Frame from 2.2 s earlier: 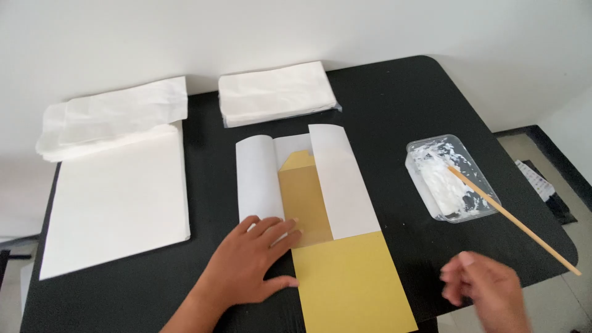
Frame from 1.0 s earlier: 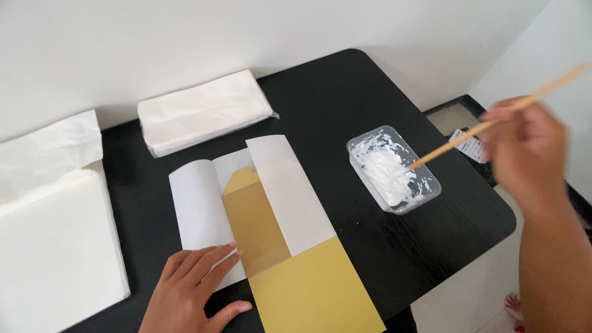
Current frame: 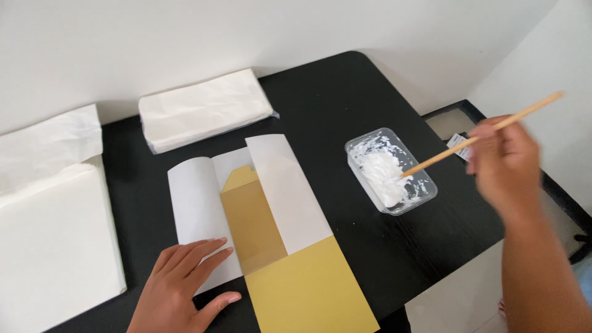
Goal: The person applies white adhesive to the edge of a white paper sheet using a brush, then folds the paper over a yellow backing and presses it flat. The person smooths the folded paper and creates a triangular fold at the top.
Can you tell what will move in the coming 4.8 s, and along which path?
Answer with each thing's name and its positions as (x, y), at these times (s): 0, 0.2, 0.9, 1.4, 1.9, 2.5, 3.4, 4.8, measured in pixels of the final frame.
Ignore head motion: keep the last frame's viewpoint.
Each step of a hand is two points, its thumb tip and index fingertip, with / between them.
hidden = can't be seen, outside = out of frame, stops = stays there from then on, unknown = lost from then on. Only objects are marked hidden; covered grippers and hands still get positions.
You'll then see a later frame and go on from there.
long wooden-handled brush: (477, 138) (494, 137) (440, 134) (304, 128) (215, 146) (204, 166) (185, 186) (188, 179)
left hand: (239, 294)/(230, 250) (237, 292)/(230, 250) (231, 274)/(217, 243) (270, 299)/(240, 254) (280, 306)/(251, 263) (250, 287)/(253, 273) stops
right hand: (480, 126)/(472, 136) (507, 123)/(491, 133) (498, 112)/(485, 134) (324, 106)/(331, 114) (194, 111)/(208, 127) (173, 150)/(195, 158) (154, 201)/(168, 206) (158, 190)/(172, 196)

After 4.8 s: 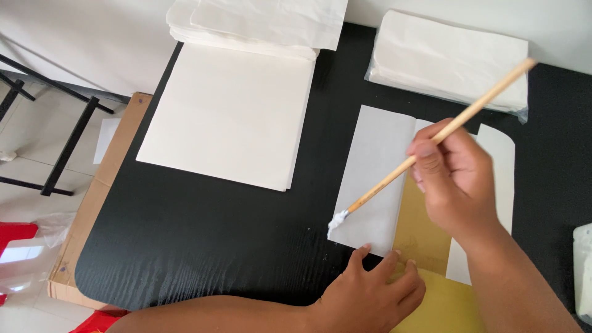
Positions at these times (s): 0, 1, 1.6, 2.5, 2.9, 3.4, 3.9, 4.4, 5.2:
long wooden-handled brush: (431, 144) (432, 144) (450, 135) (461, 133) (471, 130) (466, 135) (470, 132) (458, 135) (467, 123)
right hand: (418, 143)/(413, 155) (427, 138)/(419, 150) (446, 131)/(434, 145) (452, 135)/(439, 142) (463, 135)/(452, 134) (458, 141)/(447, 131) (459, 136)/(450, 128) (452, 141)/(442, 133) (465, 122)/(454, 118)

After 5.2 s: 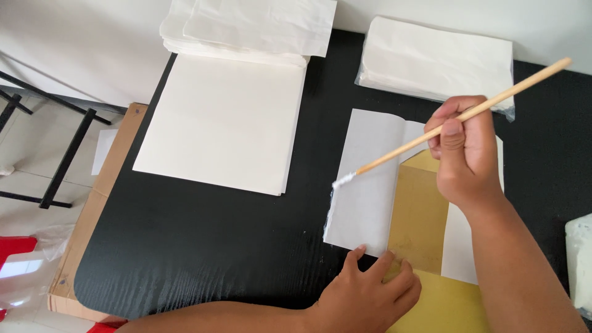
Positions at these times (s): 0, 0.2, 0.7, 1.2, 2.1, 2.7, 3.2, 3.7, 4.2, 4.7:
long wooden-handled brush: (451, 123) (455, 123) (460, 118) (445, 116) (452, 110) (458, 115) (462, 114) (459, 111) (459, 110) (470, 104)
right hand: (449, 121)/(440, 118) (454, 120)/(446, 119) (456, 114)/(448, 113) (454, 95)/(450, 111) (457, 93)/(451, 108) (462, 102)/(460, 113) (462, 104)/(458, 115) (455, 101)/(451, 112) (457, 103)/(450, 111) (465, 96)/(460, 105)

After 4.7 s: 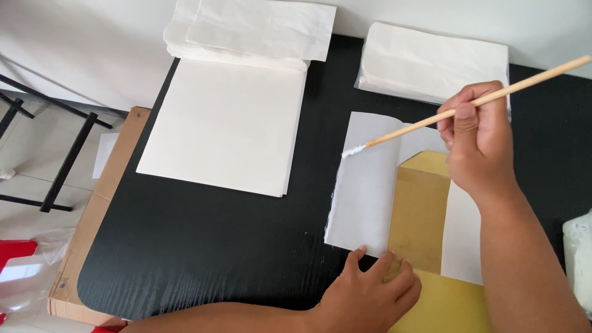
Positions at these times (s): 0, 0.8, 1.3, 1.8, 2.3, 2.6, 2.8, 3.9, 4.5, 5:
long wooden-handled brush: (466, 107) (452, 86) (432, 73) (428, 61) (442, 54) (438, 66) (436, 70) (442, 64) (438, 61) (416, 54)
right hand: (462, 100)/(457, 108) (452, 66)/(447, 84) (434, 47)/(430, 68) (425, 46)/(421, 66) (437, 39)/(434, 58) (438, 52)/(440, 55) (441, 64)/(438, 60) (449, 45)/(449, 58) (449, 30)/(452, 48) (419, 29)/(419, 49)

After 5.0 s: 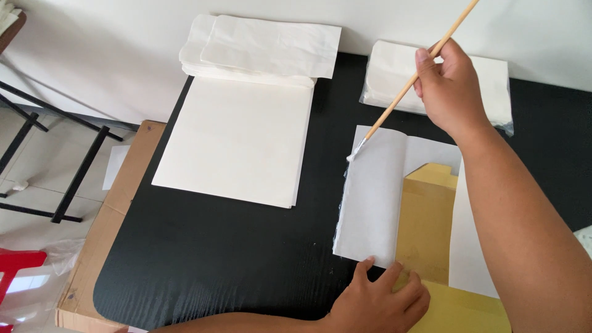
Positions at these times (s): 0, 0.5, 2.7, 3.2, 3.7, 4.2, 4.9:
long wooden-handled brush: (419, 71) (424, 71) hidden hidden outside outside outside
left hand: (407, 290)/(415, 289) (407, 289)/(415, 288) (405, 306)/(418, 288) outside/(420, 289) outside/(426, 292) outside/(415, 283) outside/(422, 285)
right hand: (421, 49)/(422, 66) (431, 46)/(433, 61) unknown

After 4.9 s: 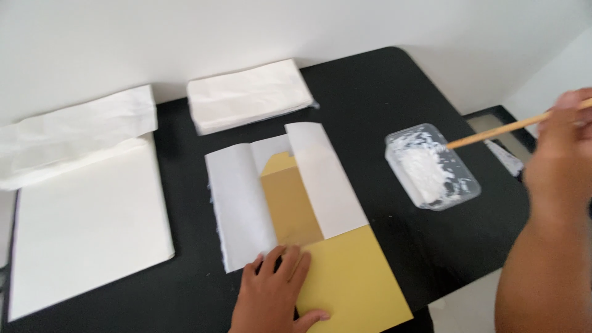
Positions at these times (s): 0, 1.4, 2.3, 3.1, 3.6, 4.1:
long wooden-handled brush: (525, 122) (222, 101) (223, 99) (228, 98) (233, 90) (232, 93)
left hand: (329, 316)/(305, 254) (295, 268)/(297, 259) stops
right hand: (571, 100)/(561, 99) (212, 86)/(222, 93) (214, 82)/(224, 90) (223, 81)/(229, 88) (229, 74)/(235, 82) (229, 74)/(235, 85)

